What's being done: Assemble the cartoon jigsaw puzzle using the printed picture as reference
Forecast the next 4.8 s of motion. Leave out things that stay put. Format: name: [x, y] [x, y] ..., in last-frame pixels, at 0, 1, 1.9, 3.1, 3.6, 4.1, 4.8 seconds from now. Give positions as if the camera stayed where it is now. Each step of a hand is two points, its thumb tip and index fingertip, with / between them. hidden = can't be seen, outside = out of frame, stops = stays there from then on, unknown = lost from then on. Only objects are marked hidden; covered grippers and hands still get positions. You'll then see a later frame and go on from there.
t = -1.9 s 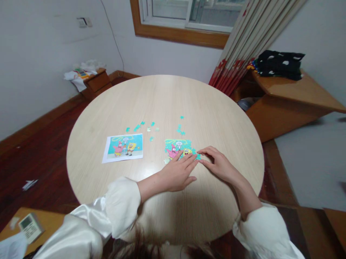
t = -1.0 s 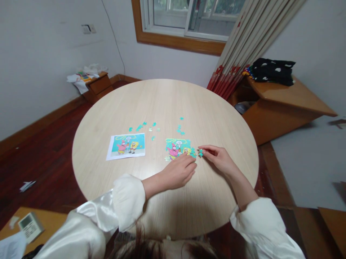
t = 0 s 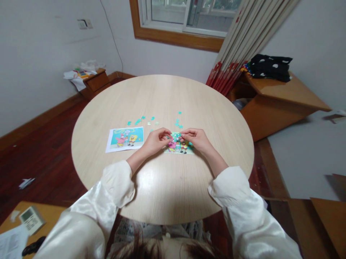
teal puzzle piece: [178, 136] [188, 127] [191, 123] stops
left hand: [173, 141]/[171, 136] [170, 137]/[167, 141] [163, 132]/[159, 136] [161, 134]/[165, 135] stops
right hand: [178, 136]/[180, 135] [188, 125]/[189, 125] [195, 122]/[191, 121] stops

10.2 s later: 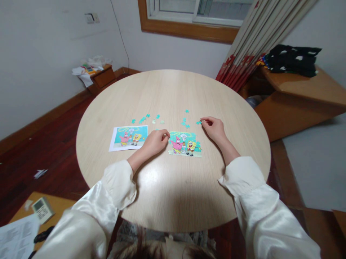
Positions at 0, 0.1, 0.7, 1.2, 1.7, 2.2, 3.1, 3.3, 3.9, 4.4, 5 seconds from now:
left hand: [166, 137]/[170, 139] [166, 137]/[170, 139] [166, 137]/[170, 139] [165, 137]/[169, 139] [166, 137]/[170, 139] [166, 137]/[169, 139] [166, 137]/[169, 139] [166, 137]/[170, 139] [160, 127]/[162, 127] [154, 122]/[154, 122] [153, 123]/[154, 122]

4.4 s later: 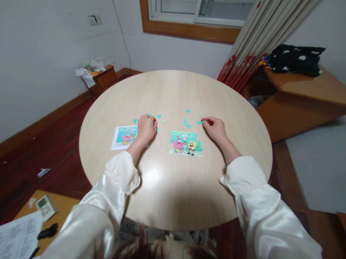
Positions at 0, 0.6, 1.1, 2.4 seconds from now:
pale cream puzzle piece: hidden [155, 122] [164, 134] [166, 142]
left hand: [156, 122]/[155, 122] [154, 123]/[155, 122] [164, 130]/[163, 130] [164, 140]/[166, 142]

